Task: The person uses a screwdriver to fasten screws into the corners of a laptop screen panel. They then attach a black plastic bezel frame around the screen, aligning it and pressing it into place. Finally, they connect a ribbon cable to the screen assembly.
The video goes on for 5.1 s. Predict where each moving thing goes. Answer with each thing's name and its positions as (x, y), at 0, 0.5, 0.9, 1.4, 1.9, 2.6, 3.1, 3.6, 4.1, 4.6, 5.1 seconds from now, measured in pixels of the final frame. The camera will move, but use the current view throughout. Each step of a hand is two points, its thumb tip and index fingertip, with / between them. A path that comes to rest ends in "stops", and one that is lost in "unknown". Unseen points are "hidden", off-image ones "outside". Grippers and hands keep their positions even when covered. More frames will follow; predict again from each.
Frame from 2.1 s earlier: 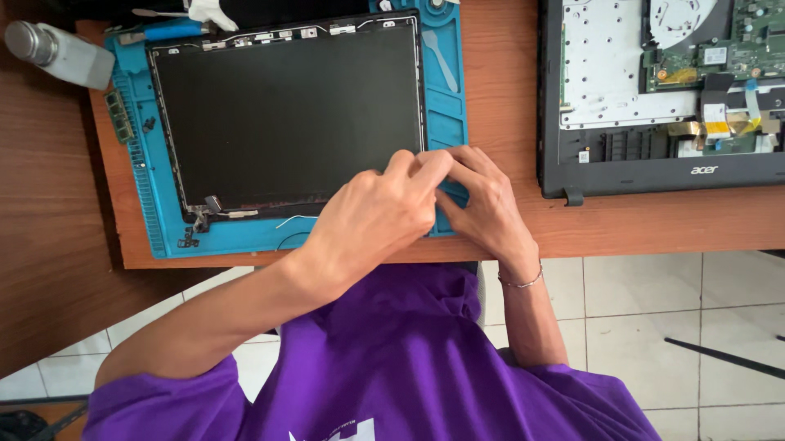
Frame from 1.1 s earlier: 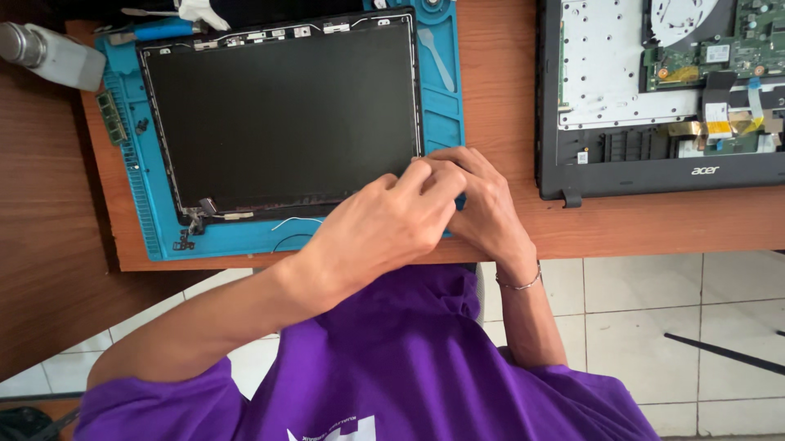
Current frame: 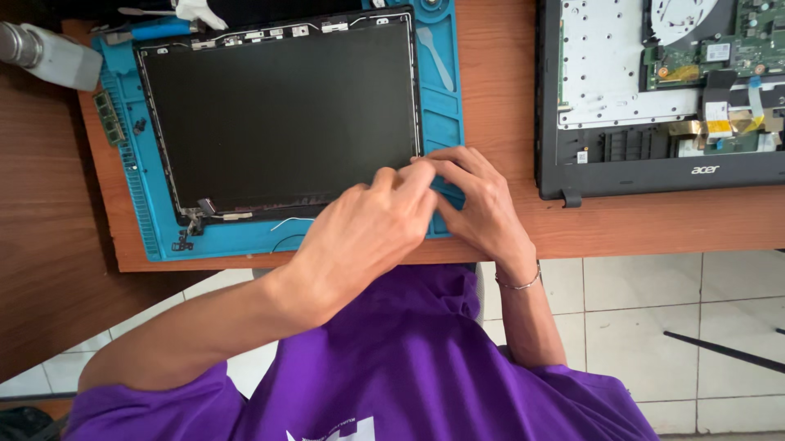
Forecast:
left hand: (402, 202)/(396, 195) (400, 197)/(374, 193) (381, 189)/(371, 184) (393, 201)/(389, 191) (393, 206)/(389, 199) (400, 203)/(397, 193) (389, 209)/(391, 197) (408, 192)/(374, 178) (392, 200)/(390, 190) (403, 209)/(400, 199) (386, 208)/(390, 195)

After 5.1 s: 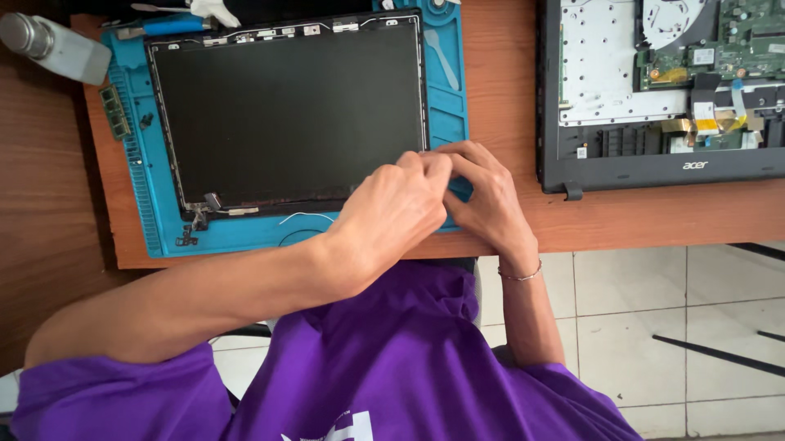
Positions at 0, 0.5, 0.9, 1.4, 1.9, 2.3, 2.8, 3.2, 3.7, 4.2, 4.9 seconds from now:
lime green precision screwdriver: hidden hidden hidden (253, 201) (115, 167) (98, 134) (109, 134) (120, 134) (110, 138) (108, 143) (107, 150)
left hand: (391, 203)/(395, 191) (407, 200)/(400, 193) (390, 186)/(385, 181) (249, 210)/(244, 204) (112, 179)/(105, 167) (100, 150)/(86, 135) (100, 146)/(101, 140) (105, 148)/(114, 144) (103, 149)/(104, 145) (102, 152)/(101, 148) (101, 161)/(104, 156)
right hand: (439, 185)/(428, 157) (442, 184)/(435, 160) (433, 185)/(433, 153) (373, 182)/(364, 145) (250, 168)/(232, 134) (221, 150)/(200, 120) (221, 142)/(201, 116) (208, 138)/(187, 109) (141, 101)/(130, 92) (143, 99)/(133, 95) (142, 105)/(121, 91)

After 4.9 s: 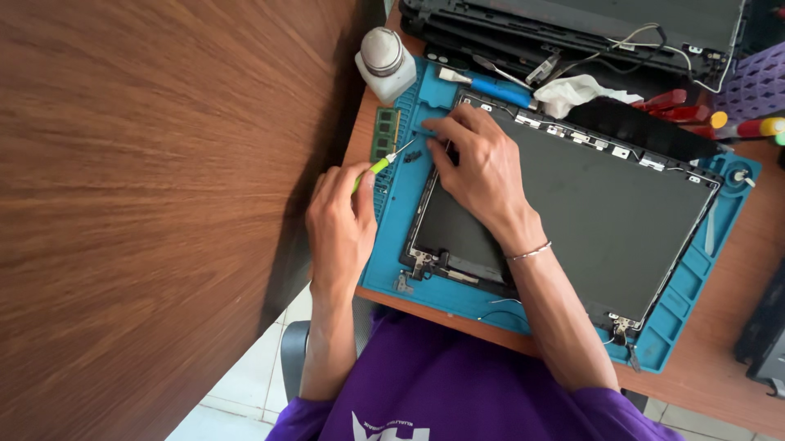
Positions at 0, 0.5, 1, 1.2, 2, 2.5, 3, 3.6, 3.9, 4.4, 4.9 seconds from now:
lime green precision screwdriver: (379, 165) (366, 185) (364, 194) (360, 196) (360, 199) (382, 218) (443, 260) (469, 276) (492, 276) (560, 289) (645, 316)
tiny black screw: hidden hidden hidden hidden hidden (441, 207) (498, 240) (504, 264) (529, 258) (582, 268) (648, 297)
left hand: (370, 174)/(369, 168) (356, 192)/(355, 189) (354, 200)/(354, 197) (351, 203)/(351, 200) (350, 206)/(350, 203) (369, 226)/(371, 215) (429, 259)/(430, 252) (456, 273)/(453, 267) (480, 274)/(479, 266) (547, 290)/(548, 281) (633, 314)/(636, 306)
right hand: (432, 143)/(427, 125) (420, 165)/(416, 156) (419, 162)/(421, 158) (419, 166)/(415, 156) (416, 161)/(419, 155) (452, 214)/(456, 207) (496, 247)/(511, 238) (506, 268)/(517, 260) (530, 262)/(541, 256) (585, 271)/(601, 269) (649, 300)/(668, 300)

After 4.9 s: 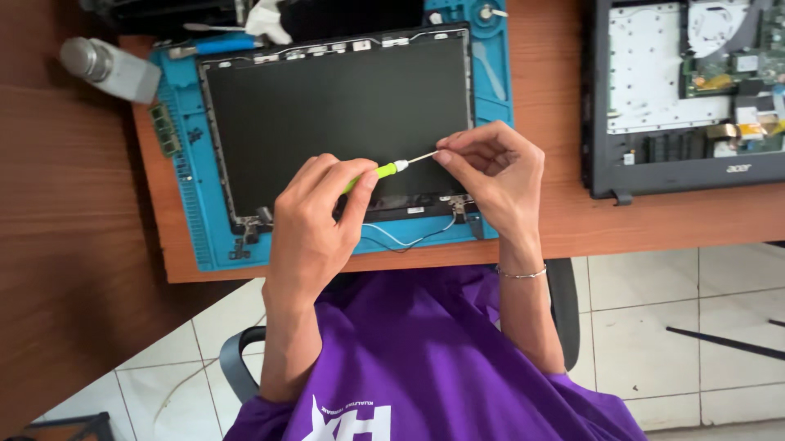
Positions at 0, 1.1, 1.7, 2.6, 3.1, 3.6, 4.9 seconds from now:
lime green precision screwdriver: (385, 170) (419, 168) (416, 174) (425, 200) (442, 203) hidden hidden
tiny black screw: (438, 151) (462, 156) (464, 163) hidden hidden hidden hidden
left hand: (373, 174)/(369, 165) (407, 172)/(403, 164) (407, 178)/(404, 169) (434, 206)/(424, 206) (429, 216)/(439, 194) (450, 215)/(432, 208) (450, 212)/(444, 207)
right hand: (441, 153)/(456, 144) (467, 160)/(481, 149) (460, 175)/(471, 156) (476, 167)/(481, 157) stops

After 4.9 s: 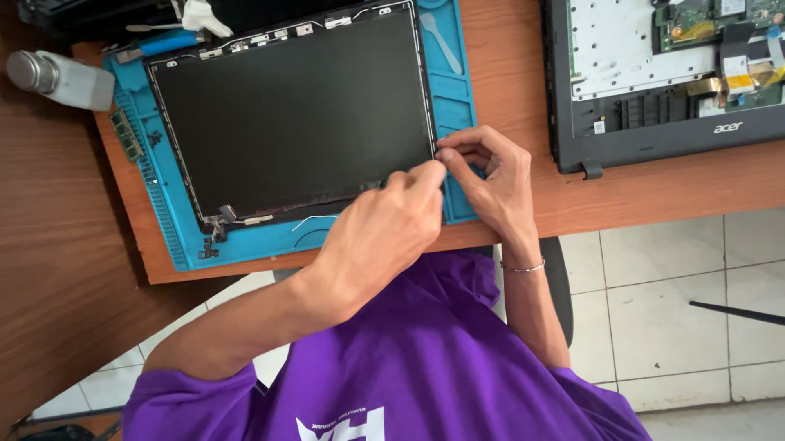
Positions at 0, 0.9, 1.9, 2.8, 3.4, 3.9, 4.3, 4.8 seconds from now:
lime green precision screwdriver: hidden hidden hidden hidden hidden (377, 165) (379, 135) outside
left hand: (413, 203)/(405, 199) (414, 204)/(400, 204) (422, 205)/(415, 196) (416, 200)/(418, 183) (406, 206)/(406, 198) (375, 168)/(374, 135) (336, 163)/(322, 99) (282, 130)/(289, 110)
right hand: (445, 152)/(446, 142) (446, 151)/(446, 142) (444, 152)/(445, 142) (445, 150)/(447, 142) (443, 150)/(444, 140) (408, 175)/(401, 157) (392, 160)/(386, 139) outside

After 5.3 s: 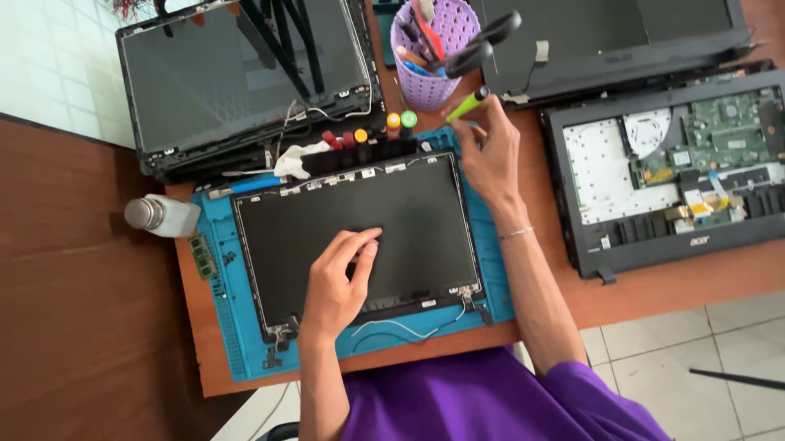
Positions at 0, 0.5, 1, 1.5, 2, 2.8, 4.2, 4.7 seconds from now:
lime green precision screwdriver: (466, 105) (457, 107) (441, 110) (438, 111) (435, 124) stops
left hand: (375, 245)/(378, 231) (374, 234)/(377, 220) (369, 233)/(372, 220) (362, 237)/(366, 224) (258, 276)/(244, 257) (261, 293)/(248, 277) (364, 262)/(359, 241) (467, 253)/(470, 238)
right hand: (455, 117)/(457, 110) (449, 122)/(455, 110) (439, 124)/(440, 116) (441, 124)/(438, 113) (470, 178)/(476, 151) (469, 224)/(482, 188) (479, 237)/(484, 203) (619, 256)/(624, 237)

